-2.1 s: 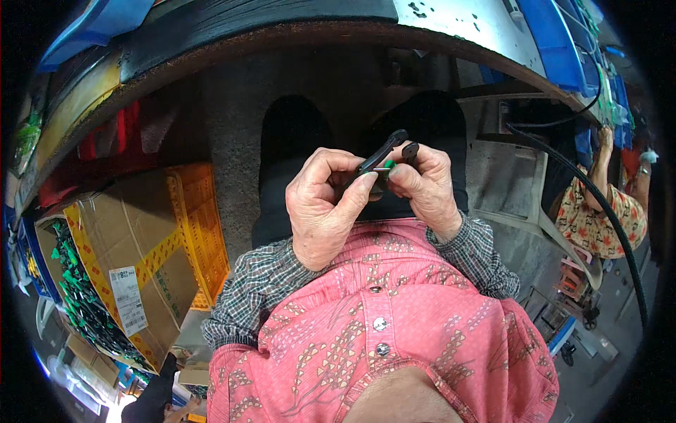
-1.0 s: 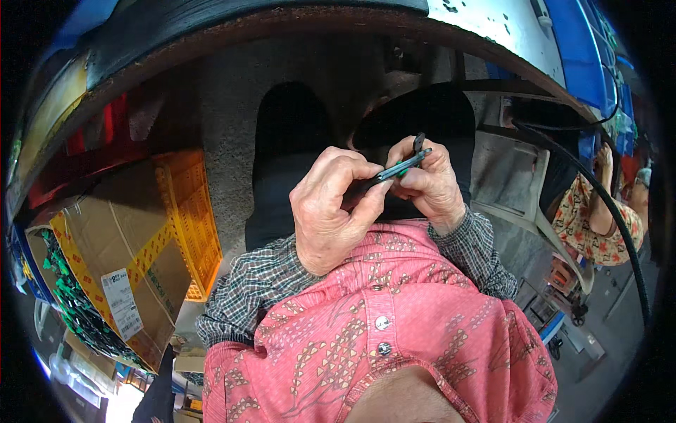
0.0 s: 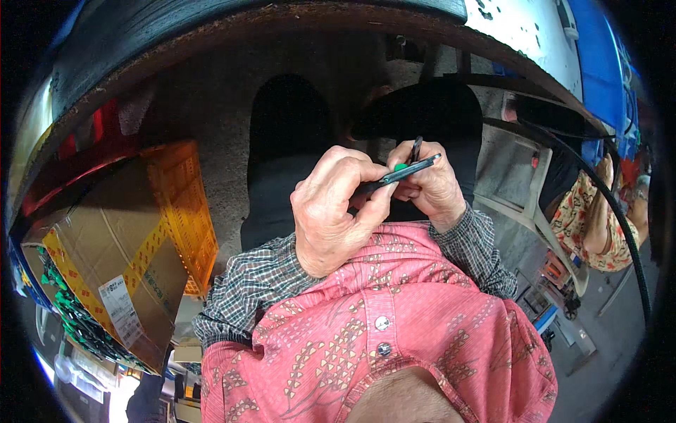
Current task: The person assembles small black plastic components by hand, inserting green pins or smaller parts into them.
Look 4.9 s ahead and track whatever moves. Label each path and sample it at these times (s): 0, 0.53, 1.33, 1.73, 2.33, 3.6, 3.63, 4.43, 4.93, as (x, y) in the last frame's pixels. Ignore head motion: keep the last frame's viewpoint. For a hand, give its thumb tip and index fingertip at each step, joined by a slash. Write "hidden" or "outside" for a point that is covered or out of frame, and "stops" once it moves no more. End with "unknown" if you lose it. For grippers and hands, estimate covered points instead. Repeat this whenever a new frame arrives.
black plastic compass leg with white lettering: (397, 176) (397, 177) (395, 176) (381, 178) (354, 181) (346, 226) (347, 226) (332, 218) (340, 226)
black plastic compass leg: (415, 151) (415, 150) (417, 153) (415, 155) (403, 173) (403, 198) (403, 196) (417, 201) (441, 206)
threaded metal rod with green thumbwheel: (400, 168) (401, 167) (400, 167) (395, 167) (379, 186) (375, 222) (374, 221) (367, 215) (378, 225)
left hand: (385, 185)/(380, 173) (385, 186)/(380, 174) (383, 186)/(378, 173) (377, 187)/(374, 167) (368, 193)/(375, 174) (372, 229)/(371, 216) (372, 228)/(371, 215) (366, 223)/(366, 210) (377, 234)/(377, 217)
right hand: (407, 176)/(395, 166) (403, 180)/(391, 165) (407, 176)/(394, 169) (395, 179)/(389, 167) (385, 188)/(377, 171) (410, 211)/(401, 185) (409, 211)/(402, 179) (406, 206)/(404, 193) (431, 212)/(428, 196)

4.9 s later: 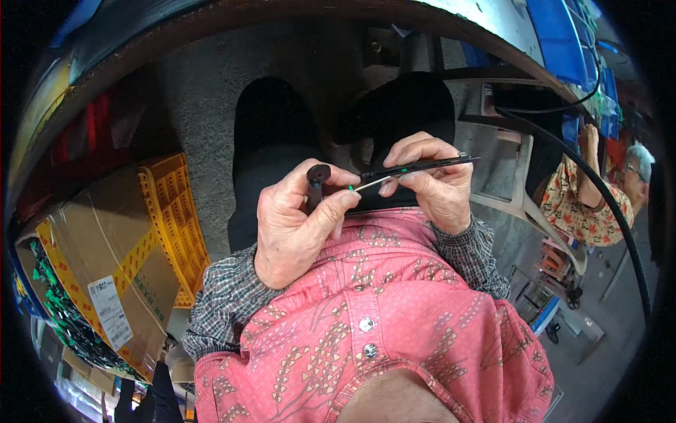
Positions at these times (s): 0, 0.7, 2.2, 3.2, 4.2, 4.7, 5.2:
black plastic compass leg with white lettering: (315, 190) (343, 156) (360, 179) (351, 177) (329, 170) (350, 181) (331, 160)
black plastic compass leg: (412, 167) (425, 151) (406, 156) (395, 157) (390, 163) (393, 153) (414, 147)
threaded metal rod with green thumbwheel: (352, 189) (377, 160) (376, 171) (371, 168) (359, 168) (369, 167) (366, 161)
left hand: (350, 194)/(349, 181) (380, 159)/(378, 153) (370, 183)/(373, 164) (367, 184)/(368, 165) (357, 176)/(360, 160) (365, 184)/(365, 167) (368, 165)/(368, 152)
right hand: (404, 175)/(399, 159) (415, 162)/(412, 143) (400, 169)/(394, 156) (400, 162)/(405, 119) (393, 162)/(384, 140) (392, 163)/(386, 157) (408, 157)/(402, 145)

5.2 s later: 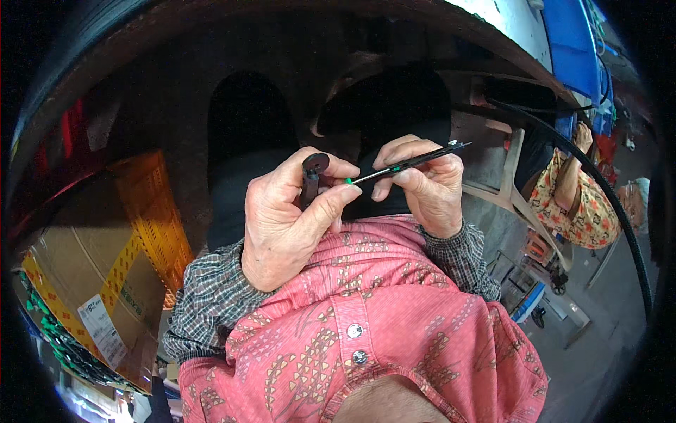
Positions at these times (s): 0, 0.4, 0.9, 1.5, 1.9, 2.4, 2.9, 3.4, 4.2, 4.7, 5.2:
black plastic compass leg with white lettering: (309, 184) (319, 165) (318, 167) (345, 191) (351, 218) (327, 204) (300, 189) (306, 188) (325, 193) (334, 195) (324, 205)
black plastic compass leg: (405, 164) (407, 159) (404, 164) (393, 161) (379, 173) (383, 183) (376, 164) (368, 153) (377, 127) (381, 127) (363, 127)
threaded metal rod with green thumbwheel: (350, 182) (357, 169) (354, 171) (365, 178) (363, 190) (354, 192) (340, 185) (338, 177) (356, 167) (358, 162) (344, 167)
left hand: (351, 190)/(351, 174) (358, 175)/(358, 160) (357, 176)/(357, 164) (353, 194)/(359, 175) (342, 207)/(362, 194) (344, 207)/(352, 194) (346, 203)/(347, 181) (327, 177)/(343, 153) (366, 185)/(347, 101) (368, 194)/(353, 83) (355, 162)/(351, 92)
right hand: (397, 175)/(391, 162) (398, 167)/(391, 152) (390, 172)/(387, 154) (386, 177)/(379, 170) (381, 184)/(372, 184) (392, 170)/(372, 141) (370, 185)/(370, 172) (374, 176)/(365, 169) (339, 221)/(390, 113) (348, 200)/(385, 117) (340, 211)/(370, 124)

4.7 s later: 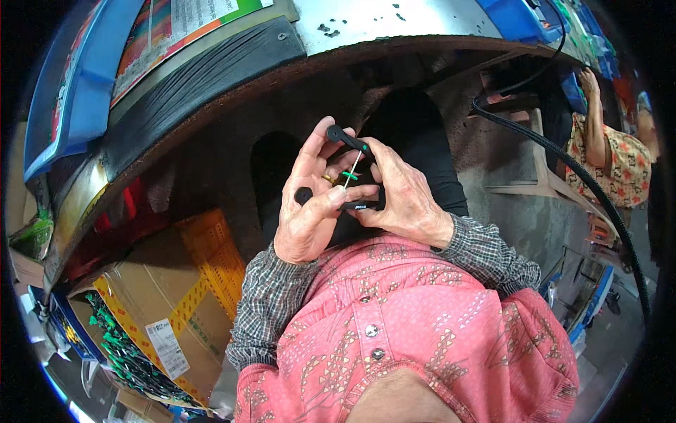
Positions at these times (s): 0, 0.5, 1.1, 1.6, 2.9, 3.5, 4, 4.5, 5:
black plastic compass leg with white lettering: (338, 203) (336, 213) (333, 212) (332, 212) (328, 209) (329, 203) (329, 194) (328, 211) (321, 214)
black plastic compass leg: (359, 146) (349, 150) (346, 154) (343, 154) (336, 167) (334, 183) (338, 175) (338, 194) (337, 201)
threaded metal rod with green thumbwheel: (350, 176) (344, 182) (341, 184) (338, 183) (332, 188) (331, 193) (333, 184) (331, 200) (326, 206)
left hand: (344, 189)/(329, 122) (343, 175)/(330, 129) (335, 165)/(324, 138) (327, 162)/(322, 139) (306, 159)/(317, 156) (308, 169)/(317, 168) (320, 182)/(313, 164) (318, 192)/(319, 176) (305, 181)/(318, 181)
right hand: (359, 209)/(365, 138) (356, 220)/(357, 147) (353, 217)/(353, 149) (352, 220)/(349, 149) (349, 217)/(341, 167) (349, 214)/(342, 185) (349, 209)/(346, 179) (348, 203)/(347, 200) (343, 210)/(341, 214)

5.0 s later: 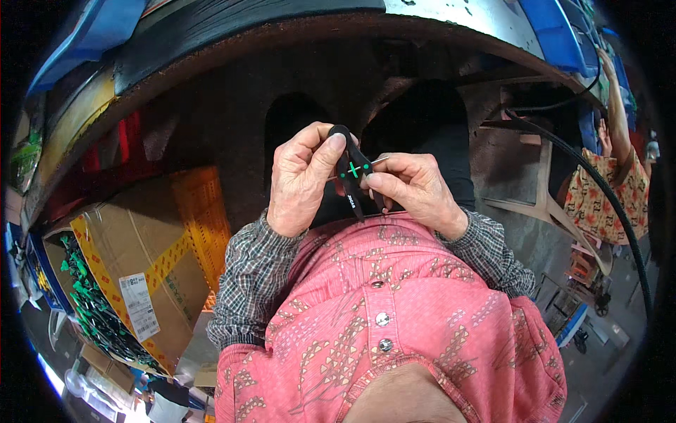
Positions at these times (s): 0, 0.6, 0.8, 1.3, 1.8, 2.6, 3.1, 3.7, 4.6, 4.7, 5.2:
black plastic compass leg with white lettering: (345, 178) (347, 181) (348, 181) (350, 181) (350, 181) (350, 178) (347, 176) (353, 160) stops
black plastic compass leg: (365, 168) (365, 170) (367, 171) (365, 171) (364, 172) (362, 171) (362, 169) (367, 155) (371, 150) stops
threaded metal rod with green thumbwheel: (353, 170) (355, 172) (355, 172) (355, 172) (355, 171) (354, 171) (353, 169) (359, 154) stops
left hand: (339, 138)/(350, 142) (343, 139)/(354, 143) (344, 140)/(355, 144) (345, 140)/(357, 144) (345, 139)/(357, 144) (343, 137)/(356, 142) (341, 136)/(354, 139) (342, 164)/(350, 160) (365, 189)/(363, 178) (366, 189)/(365, 180) (361, 190)/(361, 185)
right hand: (369, 178)/(364, 183) (358, 173)/(357, 171) (358, 175)/(354, 164) (357, 170)/(359, 172) (357, 174)/(360, 173) (359, 179)/(355, 168) (359, 186)/(359, 174) (365, 170)/(361, 161) (364, 162)/(364, 143) (363, 166)/(366, 148) (366, 171)/(364, 168)

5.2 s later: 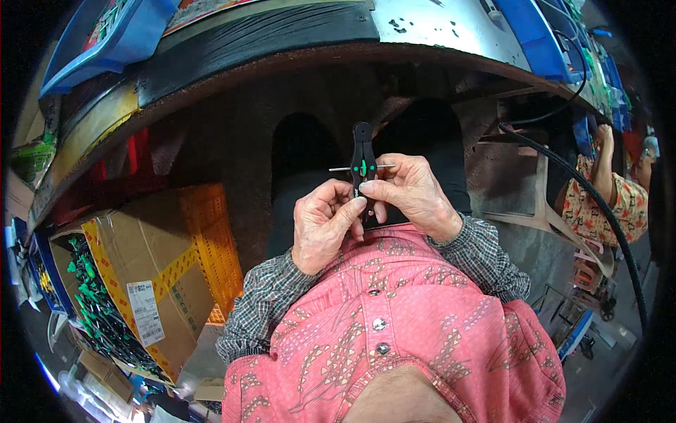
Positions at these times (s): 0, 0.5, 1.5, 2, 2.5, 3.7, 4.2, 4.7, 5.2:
black plastic compass leg with white lettering: (356, 171) (350, 173) (354, 176) (349, 188) (348, 190) stops
black plastic compass leg: (372, 169) (376, 172) (379, 171) (374, 178) (372, 180) (368, 183) (366, 185) stops
threaded metal rod with green thumbwheel: (363, 168) (364, 169) (368, 173) (363, 183) (361, 183) (357, 183) stops
left hand: (361, 202)/(361, 198) (351, 205)/(351, 201) (345, 183)/(344, 165) (355, 165)/(357, 152) (355, 164)/(356, 156) (349, 154)/(352, 153) stops
right hand: (366, 184)/(364, 182) (370, 188)/(372, 190) (366, 178)/(364, 178) (361, 191)/(362, 187) (359, 192)/(361, 189) (355, 194)/(363, 192) (354, 187)/(361, 193) (353, 183)/(364, 191) (356, 190)/(364, 190)

